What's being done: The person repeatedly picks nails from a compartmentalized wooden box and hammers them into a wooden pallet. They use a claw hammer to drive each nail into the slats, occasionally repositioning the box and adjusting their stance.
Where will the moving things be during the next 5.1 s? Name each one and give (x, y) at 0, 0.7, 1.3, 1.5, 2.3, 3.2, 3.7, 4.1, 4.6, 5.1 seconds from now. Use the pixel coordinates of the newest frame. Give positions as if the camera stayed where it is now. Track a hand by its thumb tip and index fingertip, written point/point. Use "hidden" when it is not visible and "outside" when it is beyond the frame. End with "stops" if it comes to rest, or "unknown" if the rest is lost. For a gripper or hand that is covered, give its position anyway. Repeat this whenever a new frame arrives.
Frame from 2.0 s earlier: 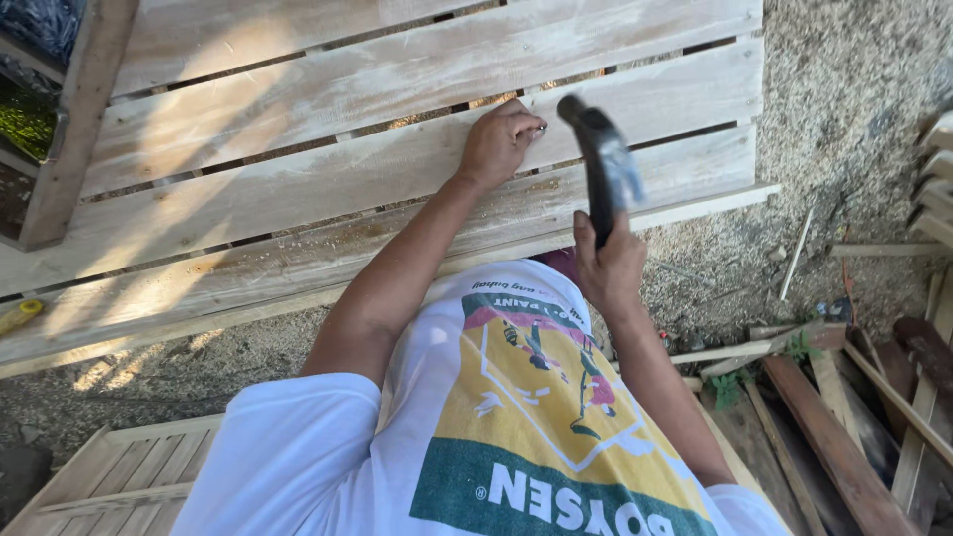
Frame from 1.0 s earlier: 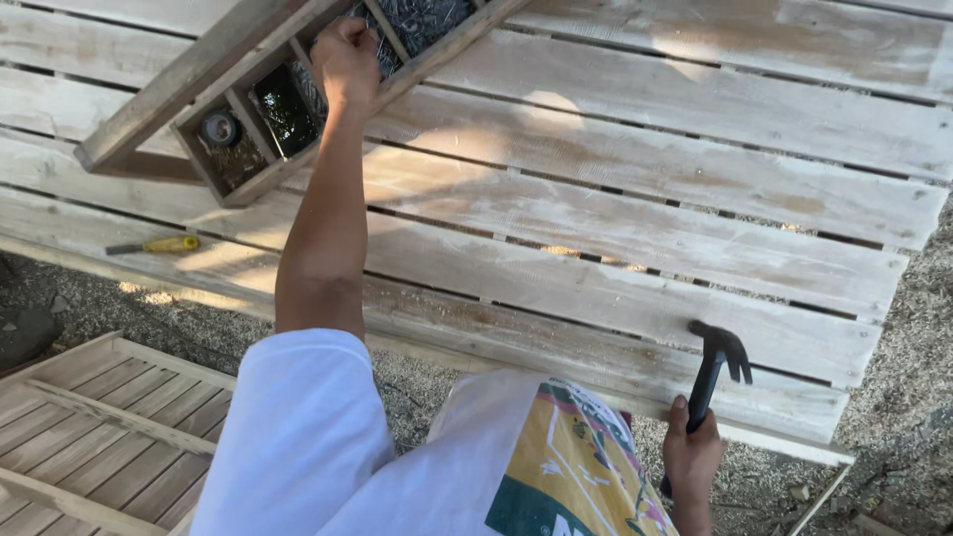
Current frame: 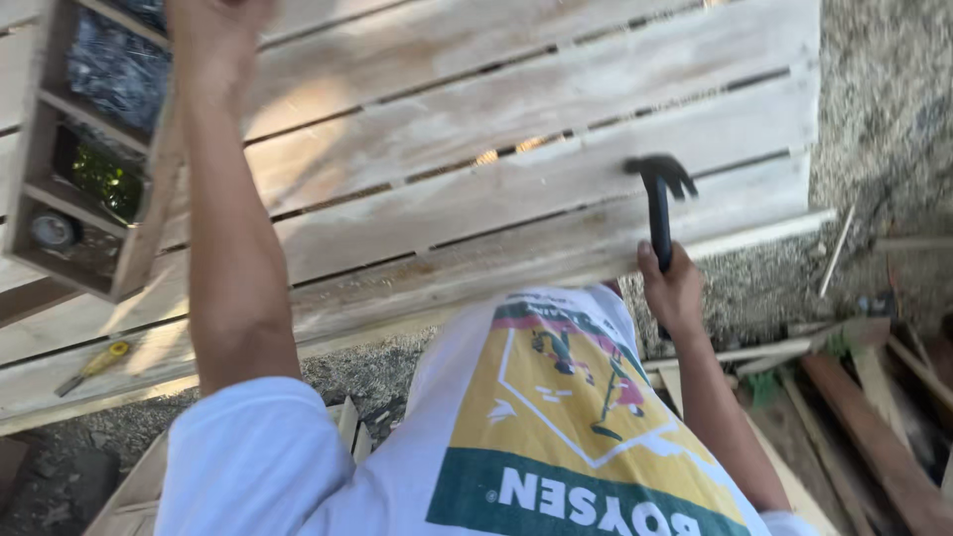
black claw hammer: (657, 201) (689, 165) (823, 318) (703, 154) (642, 185) (647, 190) (612, 199) (649, 175) (540, 180) (342, 44)
small steel nail: hidden (603, 141) (573, 165) hidden hidden hidden hidden hidden hidden hidden
small steel nail: hidden hidden hidden hidden hidden hidden hidden hidden (264, 53) (305, 9)
left hand: (268, 2)/outside (600, 148)/(600, 143) (547, 132)/(537, 118) (544, 133)/(529, 101) (520, 126)/(496, 91) unknown
right hand: (643, 248)/(654, 265) (662, 233)/(665, 240) (713, 281)/(708, 267) (684, 224)/(679, 234) (648, 236)/(670, 244) (633, 236)/(652, 247) (608, 240)/(623, 251) (634, 219)/(650, 239) (533, 220)/(541, 248) (363, 125)/(376, 124)

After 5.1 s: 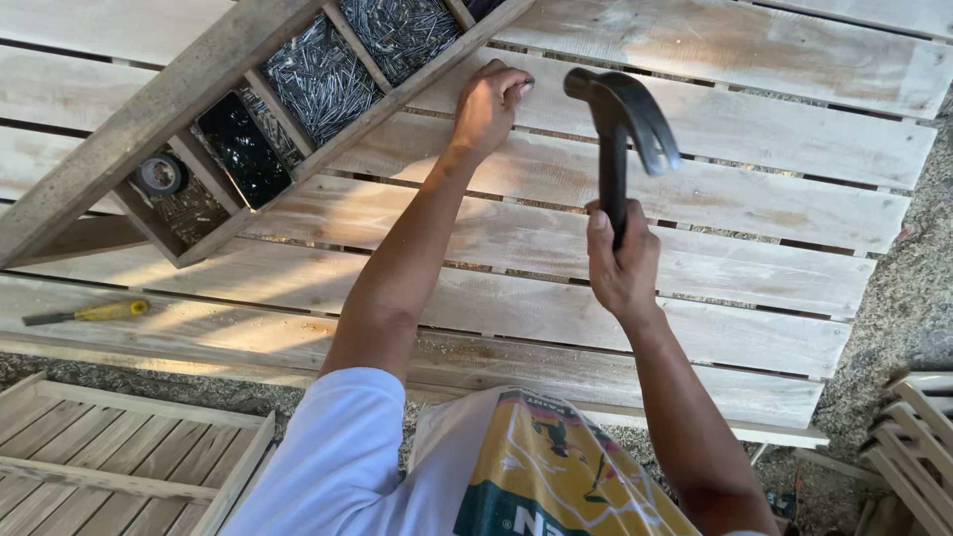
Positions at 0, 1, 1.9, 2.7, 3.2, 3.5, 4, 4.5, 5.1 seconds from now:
black claw hammer: (615, 146) (555, 91) (531, 81) (762, 220) (824, 178) (900, 174) (907, 165) (722, 161) (687, 185)
small steel nail: (527, 85) (521, 65) hidden hidden hidden hidden hidden hidden hidden
small steel nail: hidden hidden hidden (702, 120) (701, 125) (687, 139) hidden hidden hidden
left hand: (527, 84)/(531, 76) (517, 65)/(522, 63) outside (694, 128)/(693, 123) (688, 130)/(696, 127) (678, 134)/(688, 122) (606, 136)/(608, 85) (609, 112)/(622, 80) (359, 19)/(363, 9)
right hand: (600, 209)/(596, 209) (555, 150)/(572, 165) (528, 131)/(546, 150) (728, 256)/(717, 281) (769, 224)/(764, 233) (799, 249)/(787, 247) (783, 219)/(768, 221) (698, 210)/(700, 219) (673, 224)/(678, 238)

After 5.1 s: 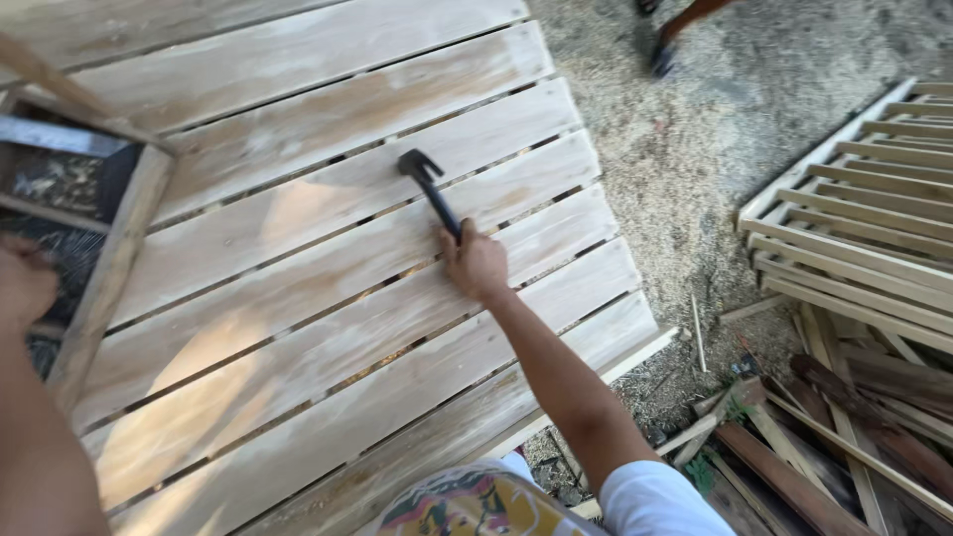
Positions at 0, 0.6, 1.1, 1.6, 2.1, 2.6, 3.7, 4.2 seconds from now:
black claw hammer: (432, 194) (452, 205) (359, 287) (358, 306) (350, 293) (292, 287) (300, 251) (329, 295)
small steel nail: hidden hidden (228, 260) (233, 255) (238, 251) (260, 266) hidden hidden
left hand: (46, 255)/(45, 244) (195, 273)/(180, 261) (224, 267)/(219, 262) (225, 264)/(218, 260) (233, 253)/(229, 246) (254, 274)/(252, 265) (137, 289)/(133, 279) (288, 324)/(285, 313)
right hand: (444, 230)/(461, 234) (439, 244)/(442, 243) (374, 326)/(394, 332) (374, 338)/(395, 337) (364, 325)/(379, 319) (308, 311)/(328, 304) (304, 298)/(327, 289) (360, 343)/(384, 337)

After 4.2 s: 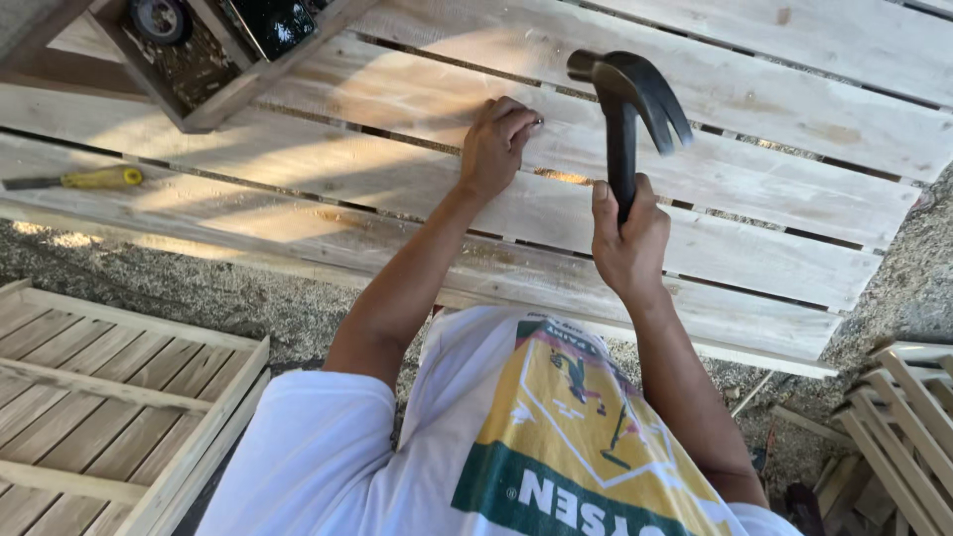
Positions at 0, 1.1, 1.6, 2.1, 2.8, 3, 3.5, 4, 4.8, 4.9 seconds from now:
black claw hammer: (621, 127) (629, 155) (574, 162) (609, 185) (778, 287) (566, 196) (578, 201) (548, 218) (636, 169) (637, 155)
right hand: (605, 189)/(617, 202) (581, 181)/(590, 178) (574, 194)/(591, 198) (596, 230)/(609, 250) (639, 279)/(631, 273) (573, 247)/(588, 252) (573, 249)/(586, 253) (555, 253)/(571, 246) (628, 199)/(626, 219) (628, 193)/(624, 208)

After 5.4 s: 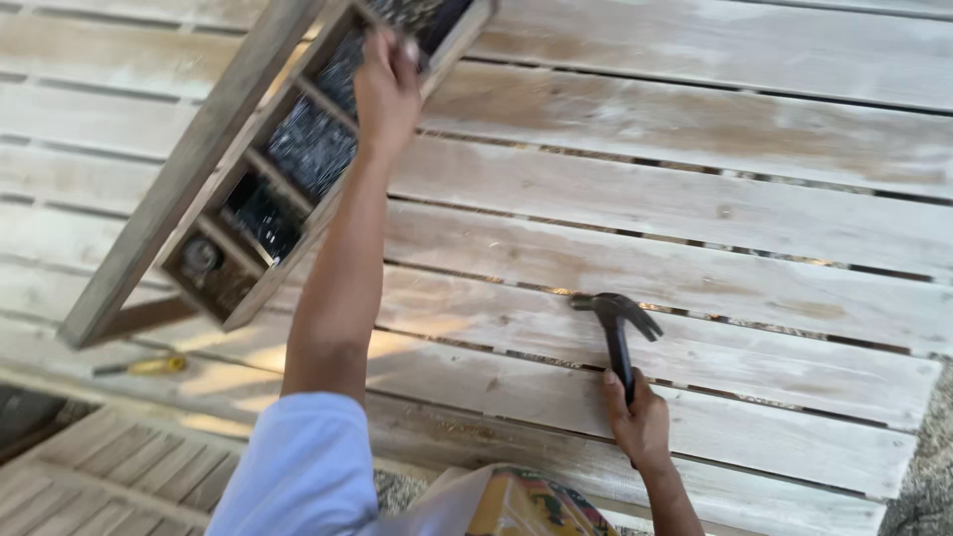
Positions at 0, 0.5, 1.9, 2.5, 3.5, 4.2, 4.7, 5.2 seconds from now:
black claw hammer: (616, 339) (602, 322) outside (478, 8) outside outside (561, 15) (565, 13)
wooden compartment toolbox: (302, 149) (248, 161) stops
small steel nail: (417, 57) (367, 4) (531, 7) hidden hidden outside hidden hidden
left hand: (402, 49)/(397, 47) (368, 7)/outside (526, 14)/(531, 3) (453, 2)/outside (553, 48)/outside (510, 65)/(489, 11) (492, 73)/(467, 24) (266, 278)/(267, 273)
right hand: (608, 372)/(617, 379) (595, 357)/(605, 370) (570, 83)/(591, 89) (493, 90)/(528, 75) (636, 76)/(645, 91) (546, 30)/(563, 32) (554, 60)/(581, 69) (564, 52)/(583, 59)

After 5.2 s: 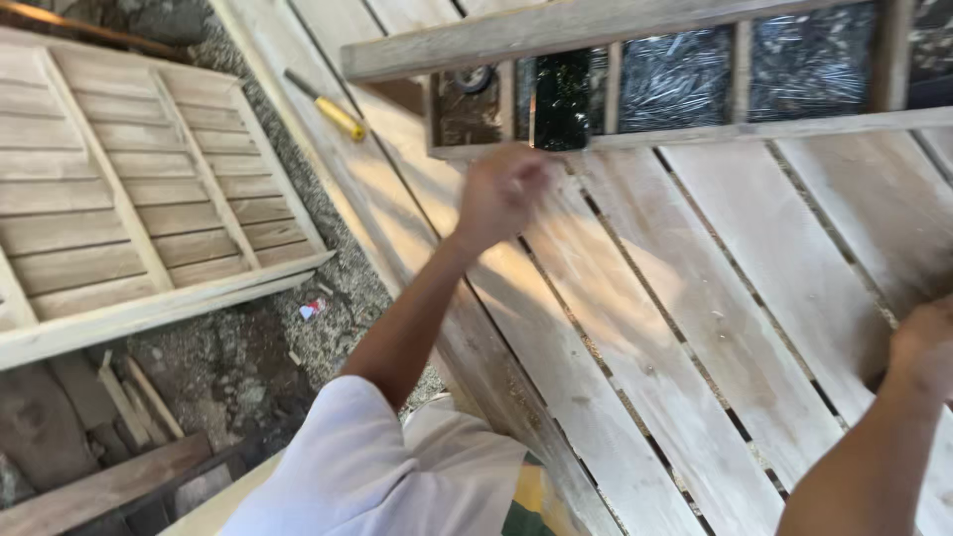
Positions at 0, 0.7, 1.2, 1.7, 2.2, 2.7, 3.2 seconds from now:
yellow-handled chisel: (329, 109) (535, 239) outside outside outside outside hidden
left hand: (548, 175)/(553, 173) (558, 271)/(570, 248) outside outside (809, 45)/(798, 49) (789, 106)/(788, 102) (868, 298)/(882, 282)
right hand: (940, 285)/(939, 304) outside outside outside outside outside (947, 464)/(908, 470)

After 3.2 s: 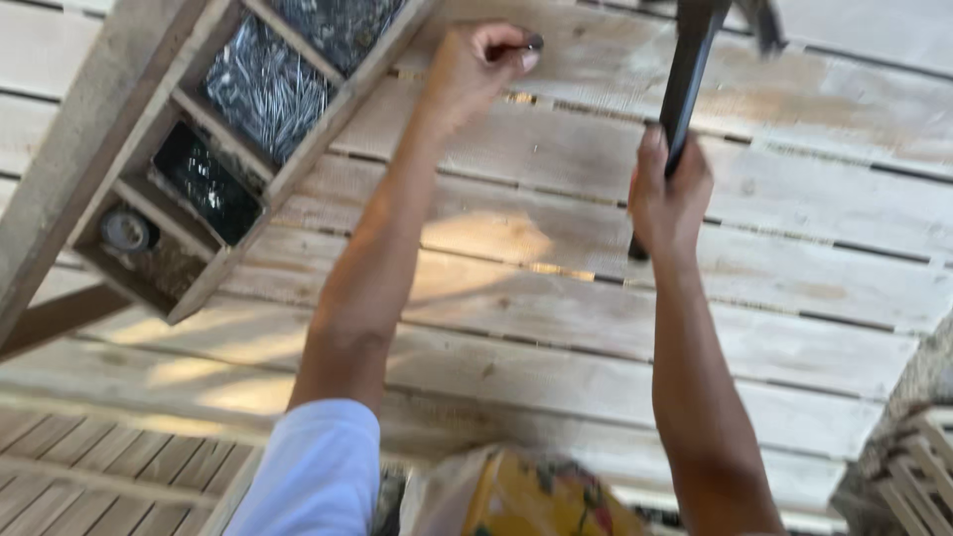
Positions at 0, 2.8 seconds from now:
black claw hammer: (686, 71) (678, 182)
right hand: (654, 126)/(651, 153) (653, 199)/(647, 229)

